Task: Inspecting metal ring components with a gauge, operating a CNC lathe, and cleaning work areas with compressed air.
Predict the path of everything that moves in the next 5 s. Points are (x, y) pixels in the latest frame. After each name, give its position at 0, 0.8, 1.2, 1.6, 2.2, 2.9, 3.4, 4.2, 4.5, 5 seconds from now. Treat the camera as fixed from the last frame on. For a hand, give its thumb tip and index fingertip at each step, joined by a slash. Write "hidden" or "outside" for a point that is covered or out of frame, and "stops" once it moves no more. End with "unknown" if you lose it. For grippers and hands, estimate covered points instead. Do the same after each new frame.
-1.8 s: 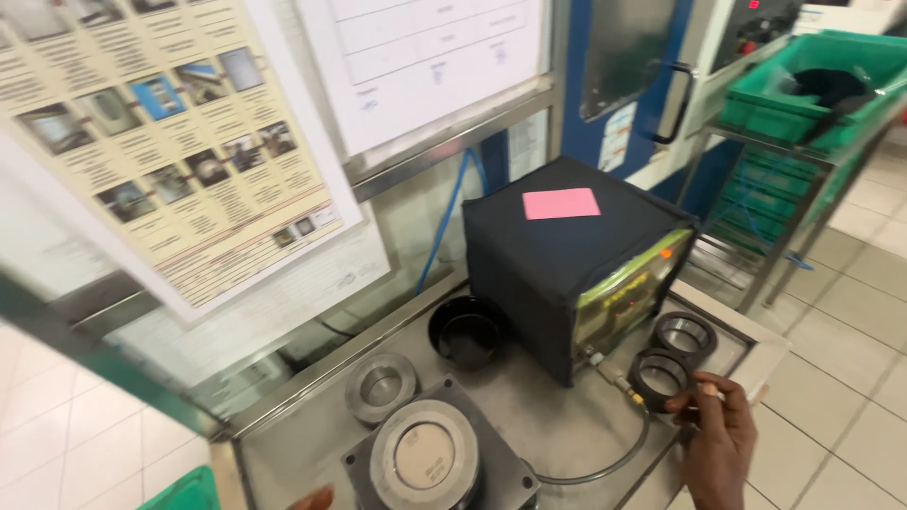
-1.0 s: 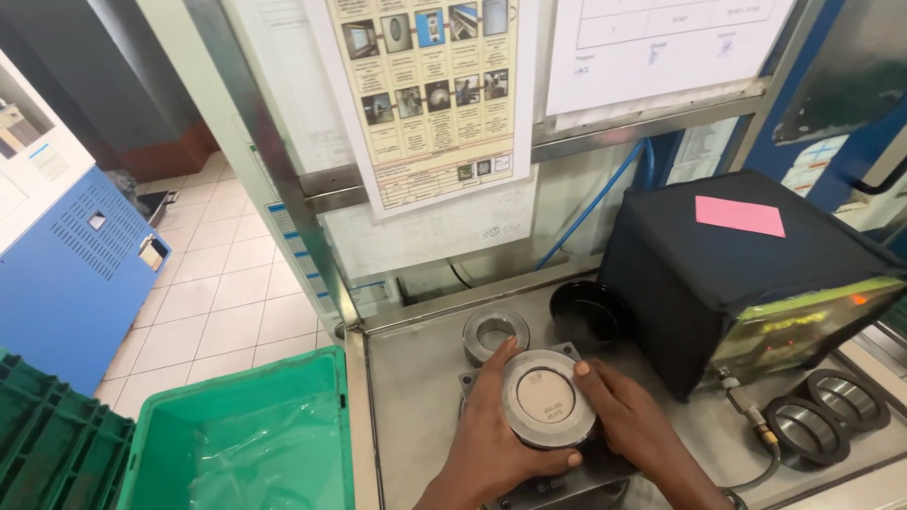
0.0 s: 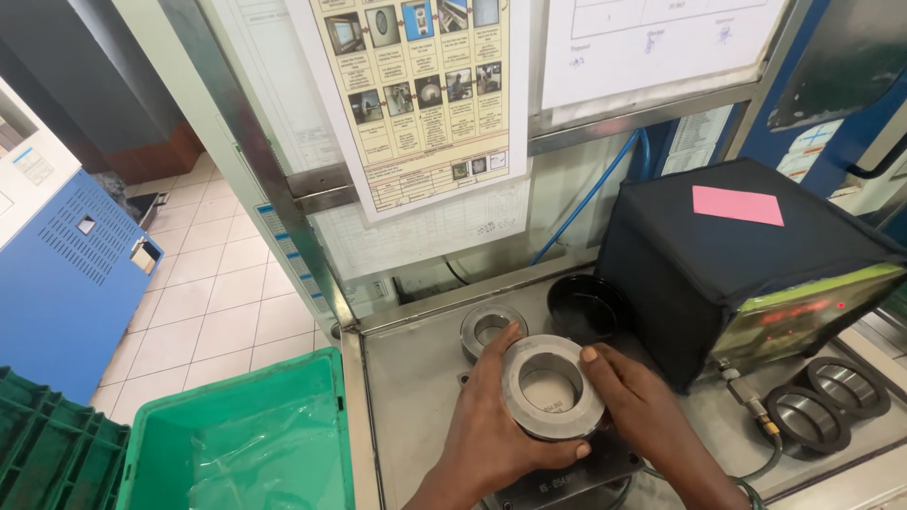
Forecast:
silver master ring gauge: (551, 387) (553, 390) (550, 391) (536, 407) (536, 407) (539, 387) (445, 349) (424, 372) (432, 375) (422, 374)
black metal ring with shiny bore: (806, 419) (806, 419) (806, 419) (806, 419) (806, 419) (806, 419) (806, 419) (825, 416) (889, 429) (598, 388)
left hand: (583, 454)/(508, 327) (576, 454)/(516, 331) (578, 456)/(513, 334) (362, 394)/(373, 371) (409, 398)/(420, 385) (519, 367)/(505, 365) (423, 349)/(404, 337) (407, 372)/(389, 381) (417, 375)/(388, 382) (401, 393)/(378, 389)
right hand: (587, 350)/(571, 364) (585, 353)/(576, 365) (583, 357)/(577, 361) (653, 382)/(623, 389) (621, 377)/(596, 387) (574, 353)/(561, 368) (709, 359)/(684, 334) (786, 422)/(868, 405) (869, 434)/outside (598, 437)/(601, 340)

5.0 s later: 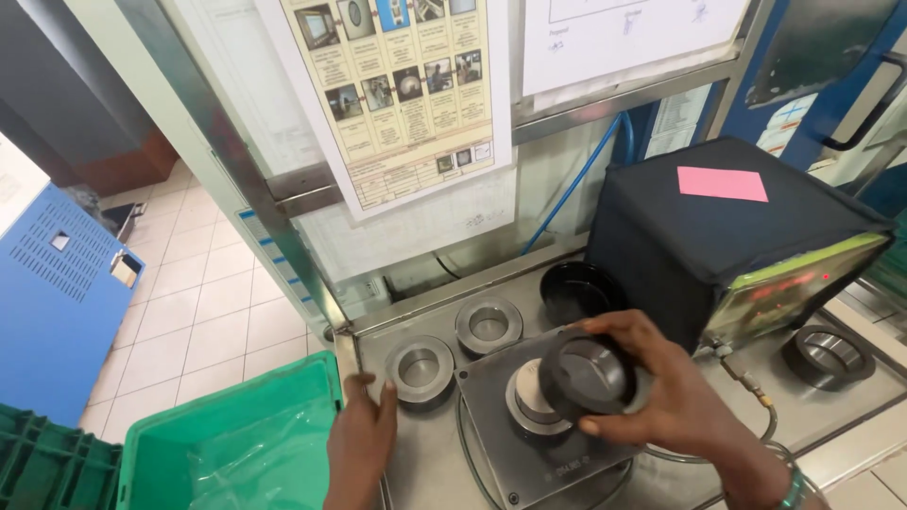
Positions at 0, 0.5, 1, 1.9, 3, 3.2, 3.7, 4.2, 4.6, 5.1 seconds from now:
black metal ring with shiny bore: (587, 375) (554, 380) (541, 377) (567, 353) (536, 378) (537, 378) (534, 372) (535, 373) (534, 368) (540, 322)
left hand: (392, 386)/(369, 383) (374, 441)/(365, 438) (452, 448)/(419, 414) (554, 453)/(480, 363) (553, 444)/(478, 359) (553, 445)/(478, 363) (552, 437)/(478, 361) (533, 448)/(475, 356) (517, 362)/(499, 350) (529, 341)/(509, 295)
right hand: (587, 424)/(589, 328) (551, 425)/(548, 334) (536, 423)/(540, 336) (553, 389)/(554, 313) (520, 418)/(527, 342) (522, 421)/(525, 341) (519, 413)/(525, 336) (518, 415)/(523, 336) (537, 355)/(537, 339) (559, 296)/(512, 301)

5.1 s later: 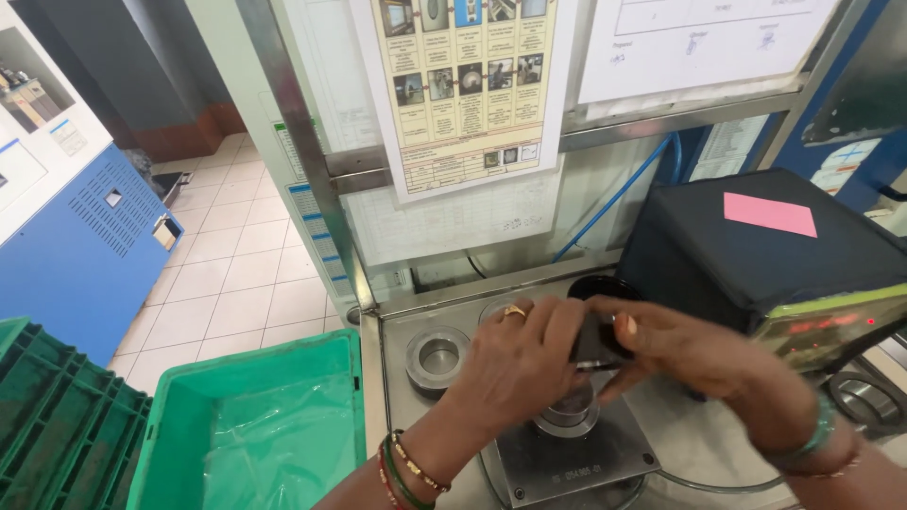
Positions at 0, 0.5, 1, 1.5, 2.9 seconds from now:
black metal ring with shiny bore: (597, 340) (588, 371) (577, 388) (575, 391) (565, 423)
black metal ring with shiny bore: (864, 404) (864, 404) (864, 404) (864, 404) outside
left hand: (583, 358)/(568, 310) (565, 442)/(523, 331) (579, 453)/(513, 348) (583, 449)/(517, 347) (586, 461)/(544, 358)
right hand: (623, 315)/(565, 317) (577, 417)/(574, 320) (565, 434)/(562, 347) (550, 424)/(580, 348) (860, 415)/outside

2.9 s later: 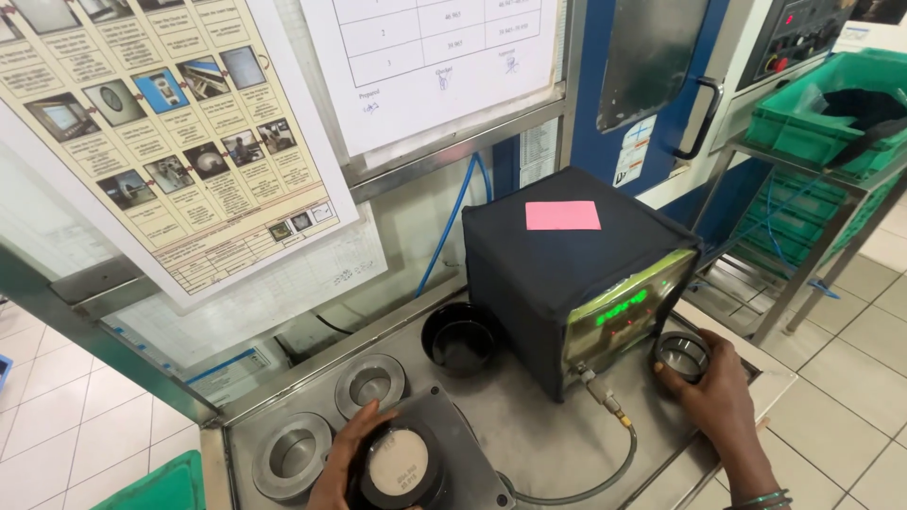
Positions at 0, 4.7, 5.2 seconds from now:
black metal ring with shiny bore: (682, 357) outside (307, 501)
right hand: (658, 368)/(706, 336) outside/(304, 449) outside/(316, 429)

